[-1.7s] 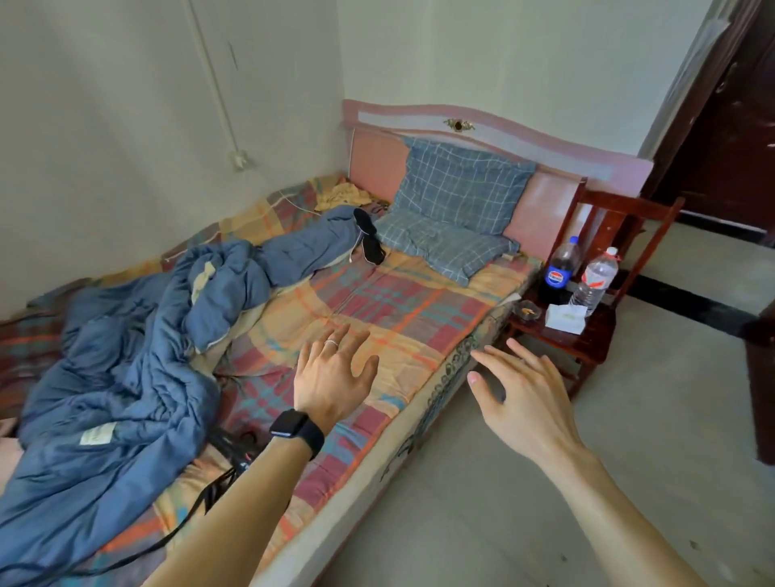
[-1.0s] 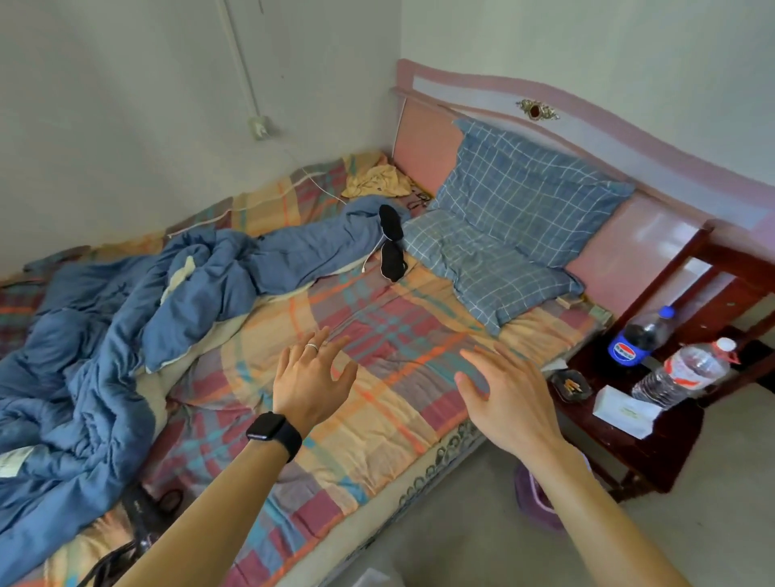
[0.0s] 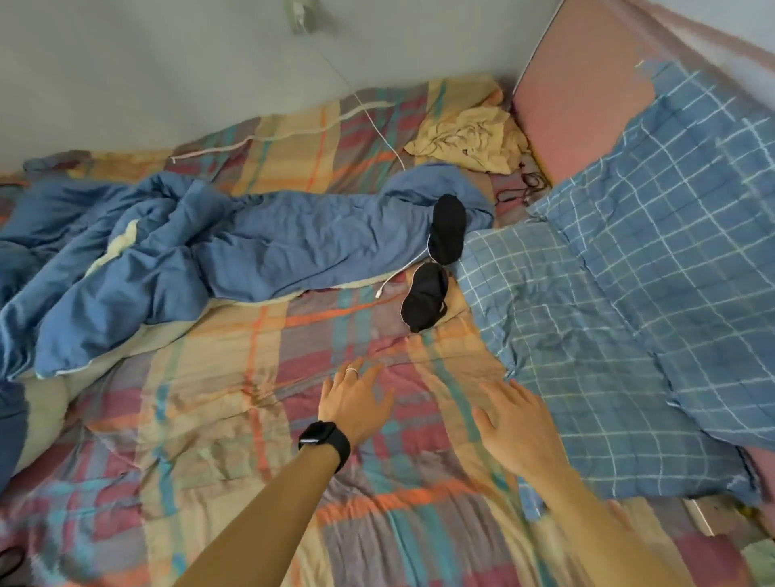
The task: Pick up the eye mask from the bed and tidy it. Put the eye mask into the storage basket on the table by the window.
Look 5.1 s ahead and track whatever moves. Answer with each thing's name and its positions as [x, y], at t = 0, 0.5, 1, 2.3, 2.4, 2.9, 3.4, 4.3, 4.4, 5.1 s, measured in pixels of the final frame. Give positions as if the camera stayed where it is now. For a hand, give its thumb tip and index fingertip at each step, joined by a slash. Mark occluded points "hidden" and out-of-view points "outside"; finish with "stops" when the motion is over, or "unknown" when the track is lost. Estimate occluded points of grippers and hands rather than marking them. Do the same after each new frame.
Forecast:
pink and black eye mask: [425, 298] [428, 295] [424, 329] outside outside outside outside outside outside hidden
left hand: [393, 391]/[382, 361] [429, 323]/[419, 319] [416, 337]/[409, 327] outside outside outside outside outside outside unknown
right hand: [478, 406]/[480, 382] [484, 402]/[489, 369] [477, 377]/[484, 362] outside outside outside outside outside outside unknown

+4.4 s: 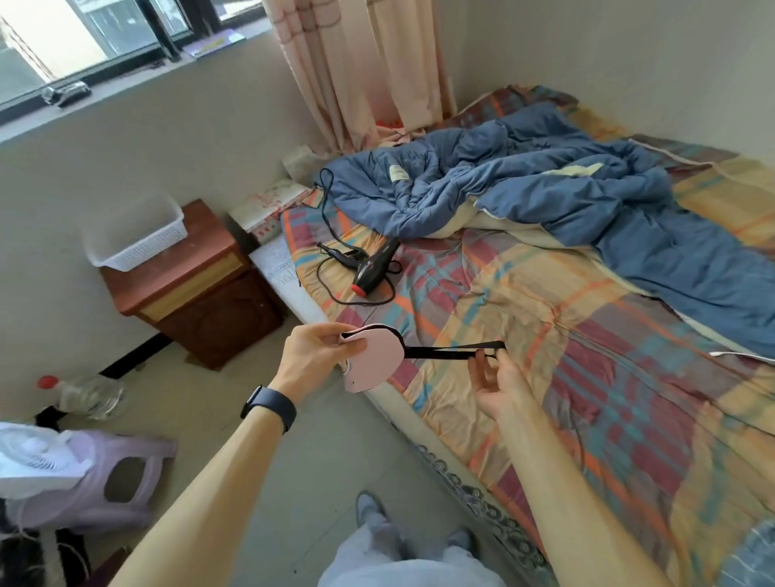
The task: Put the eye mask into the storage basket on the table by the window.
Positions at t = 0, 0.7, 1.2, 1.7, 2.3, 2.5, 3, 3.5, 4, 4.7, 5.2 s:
pink and black eye mask: [373, 357] [157, 359] [33, 336] [26, 240] [35, 219] [27, 205] [55, 209] [104, 226] [108, 236] [47, 197] hidden
left hand: [365, 344]/[363, 334] [181, 342]/[181, 335] [43, 307]/[50, 315] [2, 250]/[20, 256] [37, 222]/[48, 223] [33, 210]/[46, 217] [64, 219]/[70, 225] [86, 243]/[73, 231] [90, 249]/[79, 235] [94, 179]/[105, 161] [138, 158]/[157, 126]
right hand: [492, 341]/[484, 352] [172, 332]/[182, 328] [66, 330]/[89, 331] [32, 239]/[42, 242] [39, 214]/[50, 223] [37, 204]/[54, 216] [84, 216]/[91, 220] [127, 229]/[127, 232] [127, 235]/[138, 235] [103, 170]/[111, 166] [110, 196]/[130, 187]

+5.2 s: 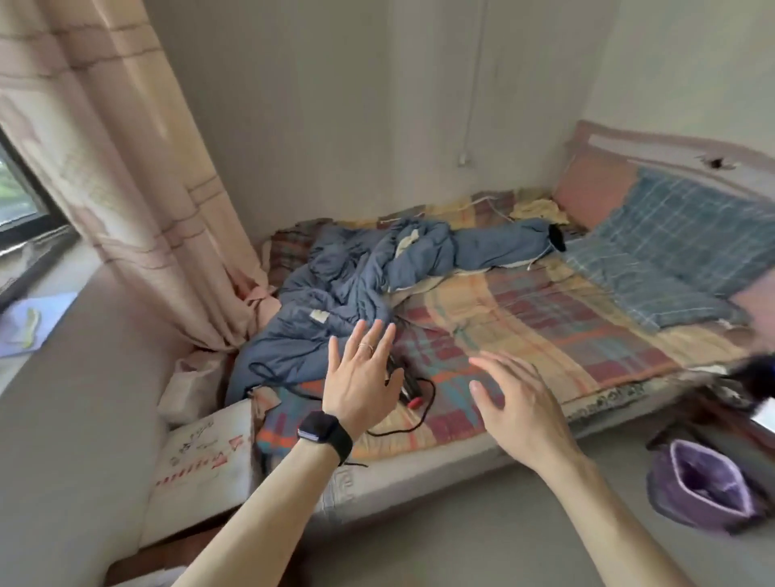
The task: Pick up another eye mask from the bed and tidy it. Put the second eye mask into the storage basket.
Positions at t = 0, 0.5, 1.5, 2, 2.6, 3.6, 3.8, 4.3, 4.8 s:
purple and black eye mask: [556, 237] [556, 237] [556, 237] [556, 237] [556, 237] [593, 237] [596, 237] [584, 262] [532, 277]
left hand: [398, 365]/[391, 320] [610, 273]/[602, 238] [623, 194]/[618, 176] [593, 219]/[586, 211] [569, 250]/[559, 249] [580, 235]/[583, 231] [577, 232]/[583, 225] [579, 242]/[566, 244] [545, 274]/[530, 278]
right hand: [474, 386]/[472, 362] [714, 299]/[713, 278] [692, 196]/[689, 187] [635, 221]/[628, 219] [599, 285]/[588, 271] [602, 226]/[594, 235] [605, 226]/[592, 236] [580, 253]/[577, 245] [567, 249]/[575, 240]

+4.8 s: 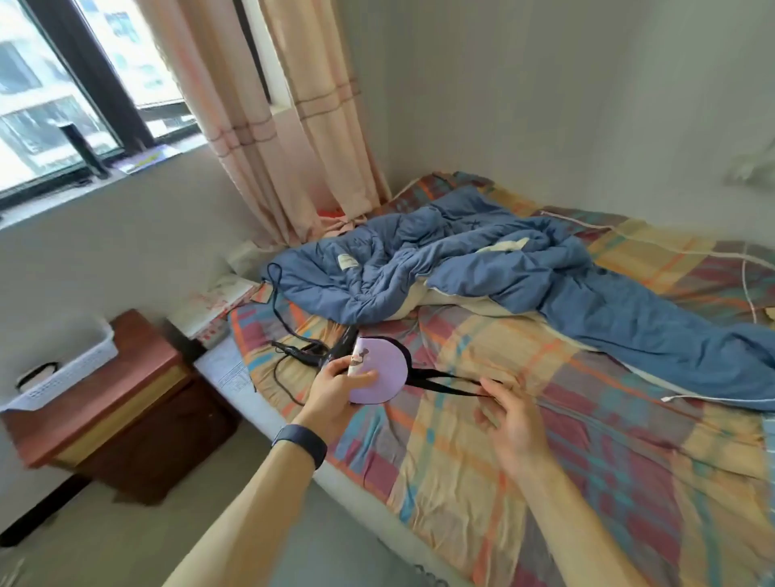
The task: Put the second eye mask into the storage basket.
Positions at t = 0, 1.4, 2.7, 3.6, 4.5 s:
purple and black eye mask: [380, 369] [106, 568] outside outside [76, 359]
left hand: [376, 378]/[370, 368] [78, 586]/[74, 572] outside outside outside
right hand: [478, 384]/[488, 382] [161, 467]/[141, 478] outside [15, 358]/[20, 357] [81, 341]/[87, 345]

